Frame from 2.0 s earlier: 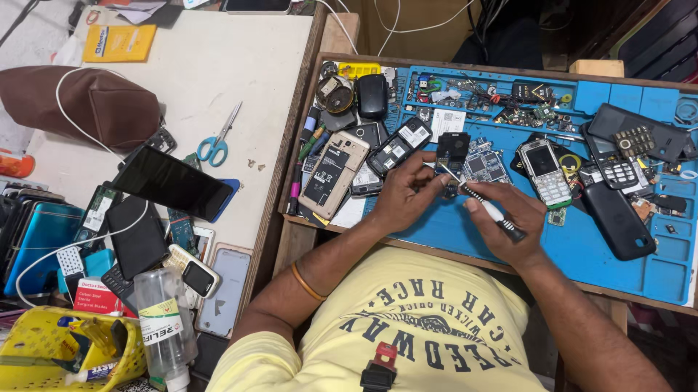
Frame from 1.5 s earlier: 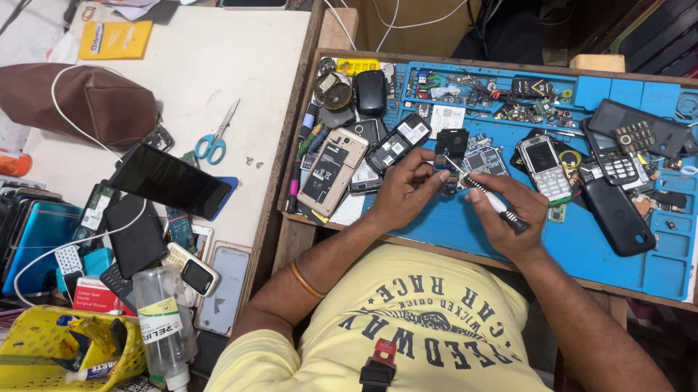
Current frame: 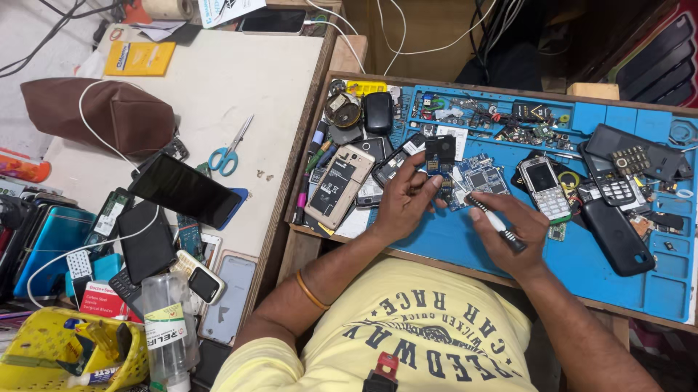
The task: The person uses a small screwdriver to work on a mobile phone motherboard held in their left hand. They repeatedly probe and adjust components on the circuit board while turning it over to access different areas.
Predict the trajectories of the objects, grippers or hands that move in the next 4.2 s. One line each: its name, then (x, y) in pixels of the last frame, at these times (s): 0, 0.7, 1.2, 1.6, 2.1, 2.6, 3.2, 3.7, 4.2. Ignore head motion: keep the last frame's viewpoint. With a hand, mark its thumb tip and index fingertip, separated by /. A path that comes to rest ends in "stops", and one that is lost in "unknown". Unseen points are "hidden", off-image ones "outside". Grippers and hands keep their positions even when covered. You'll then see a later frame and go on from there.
black and white precision screwdriver: (493, 219) (491, 222) (494, 218) (520, 208) (498, 217) (504, 230) (491, 228) (492, 230) (488, 225)
blue phone motherboard with attached screen: (441, 169) (437, 167) (443, 170) (434, 161) (453, 171) (439, 153) (442, 156) (443, 155) (448, 160)
left hand: (437, 182)/(433, 154) (436, 181)/(430, 169) (439, 185)/(436, 170) (430, 177)/(429, 160) (448, 197)/(441, 156) (436, 183)/(422, 141) (432, 180)/(424, 143) (433, 181)/(425, 143) (437, 187)/(433, 151)
right hand: (474, 211)/(478, 194) (473, 212)/(478, 196) (474, 209)/(478, 192) (500, 193)/(500, 180) (476, 207)/(476, 188) (482, 216)/(476, 195) (473, 213)/(470, 196) stops

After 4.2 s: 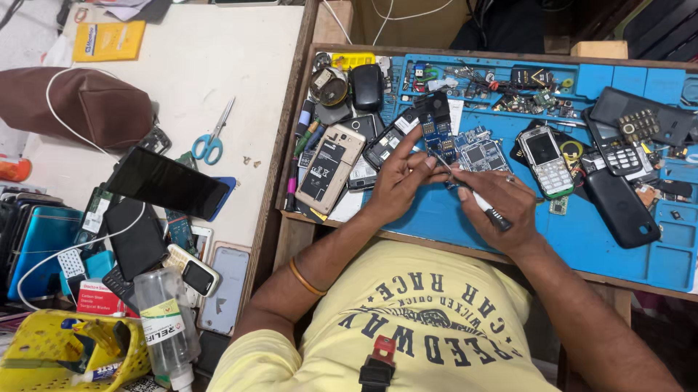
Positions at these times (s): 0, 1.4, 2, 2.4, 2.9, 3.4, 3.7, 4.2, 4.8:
black and white precision screwdriver: (480, 200) (474, 207) (486, 199) (491, 197) (485, 201) (486, 199) (487, 199) (488, 199) (502, 191)
blue phone motherboard with attached screen: (438, 134) (427, 127) (430, 135) (422, 132) (428, 138) (429, 137) (432, 139) stops
left hand: (428, 164)/(422, 125) (420, 154)/(409, 115) (428, 159)/(419, 123) (425, 153)/(420, 130) (428, 157)/(427, 138) (427, 157)/(427, 134) (432, 162)/(431, 139) stops
right hand: (463, 189)/(457, 170) (454, 195)/(449, 180) (469, 186)/(464, 167) (471, 185)/(468, 167) (466, 188)/(462, 171) (469, 186)/(465, 169) (468, 187)/(463, 168) (471, 186)/(463, 170) (483, 176)/(476, 161)

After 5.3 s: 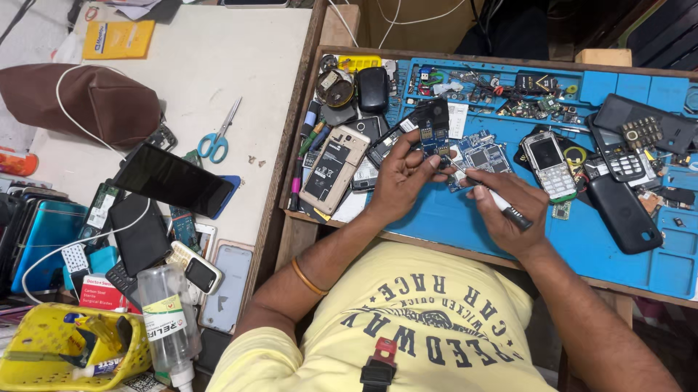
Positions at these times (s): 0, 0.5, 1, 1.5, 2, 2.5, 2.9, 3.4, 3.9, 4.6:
black and white precision screwdriver: (498, 199) (505, 197) (498, 198) (531, 185) (500, 196) (497, 191) (495, 155) (517, 161) (510, 173) (509, 173)
blue phone motherboard with attached screen: (435, 137) (434, 137) (439, 142) (434, 139) (449, 143) (444, 138) (452, 105) (454, 113) (452, 113) (457, 117)
left hand: (432, 161)/(431, 132) (431, 158)/(432, 133) (437, 162)/(437, 140) (433, 160)/(434, 138) (440, 171)/(436, 133) (435, 164)/(432, 135) (450, 122)/(439, 86) (457, 136)/(434, 84) (457, 130)/(452, 99) (461, 135)/(458, 107)
right hand: (478, 187)/(471, 169) (486, 183)/(479, 168) (478, 186)/(472, 168) (509, 167)/(501, 150) (480, 184)/(478, 164) (481, 182)/(473, 171) (476, 149)/(474, 135) (492, 158)/(507, 123) (493, 157)/(494, 140) (489, 156)/(488, 141)

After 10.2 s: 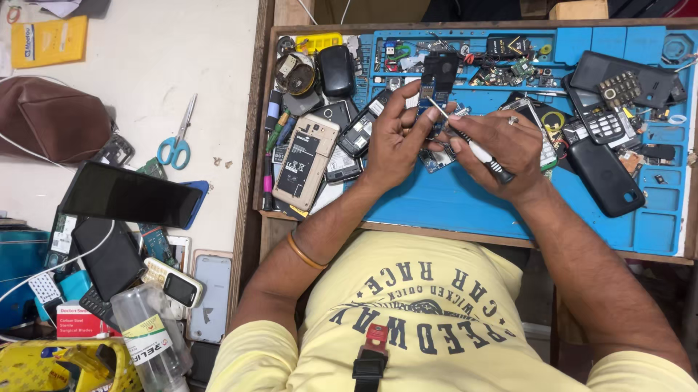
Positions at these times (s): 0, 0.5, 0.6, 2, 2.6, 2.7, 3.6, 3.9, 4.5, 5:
black and white precision screwdriver: (478, 150) (485, 140) (490, 137) (486, 142) (471, 146) (472, 144) (501, 123) stops
blue phone motherboard with attached screen: (435, 98) (441, 93) (440, 95) (426, 106) (431, 94) (433, 96) (430, 99) (454, 120) (453, 126) (453, 127)
left hand: (430, 114)/(428, 82) (433, 113)/(432, 83) (435, 110)/(433, 83) (421, 108)/(426, 94) (420, 109)/(421, 73) (425, 112)/(425, 75) (421, 108)/(427, 89) (442, 130)/(449, 119) (445, 130)/(456, 117) (447, 133)/(458, 117)
right hand: (455, 140)/(454, 122) (465, 127)/(465, 110) (467, 126)/(467, 107) (463, 130)/(460, 115) (449, 137)/(450, 120) (449, 137)/(451, 119) (475, 110)/(475, 94) (479, 104)/(481, 91) (482, 108)/(478, 107) (482, 108)/(481, 107)

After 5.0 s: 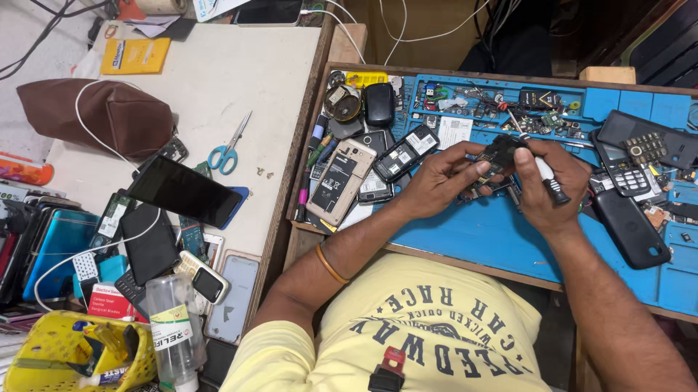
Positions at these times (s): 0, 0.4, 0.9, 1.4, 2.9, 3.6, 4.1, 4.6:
black and white precision screwdriver: (542, 167) (528, 166) (520, 169) (529, 165) (517, 169) stops
blue phone motherboard with attached screen: (490, 164) (487, 160) (486, 164) (492, 151) (486, 166) (473, 142) stops
left hand: (483, 170)/(495, 156) (477, 164)/(477, 164) (479, 173)/(483, 153) (489, 183)/(492, 147) (480, 164)/(485, 150) (464, 144)/(466, 128) (469, 146)/(468, 140) (459, 142)/(470, 136)
right hand: (521, 150)/(518, 150) (502, 157)/(501, 148) (484, 165)/(499, 163) (506, 153)/(506, 152) (497, 169)/(491, 160) (486, 168)/(485, 165) stops

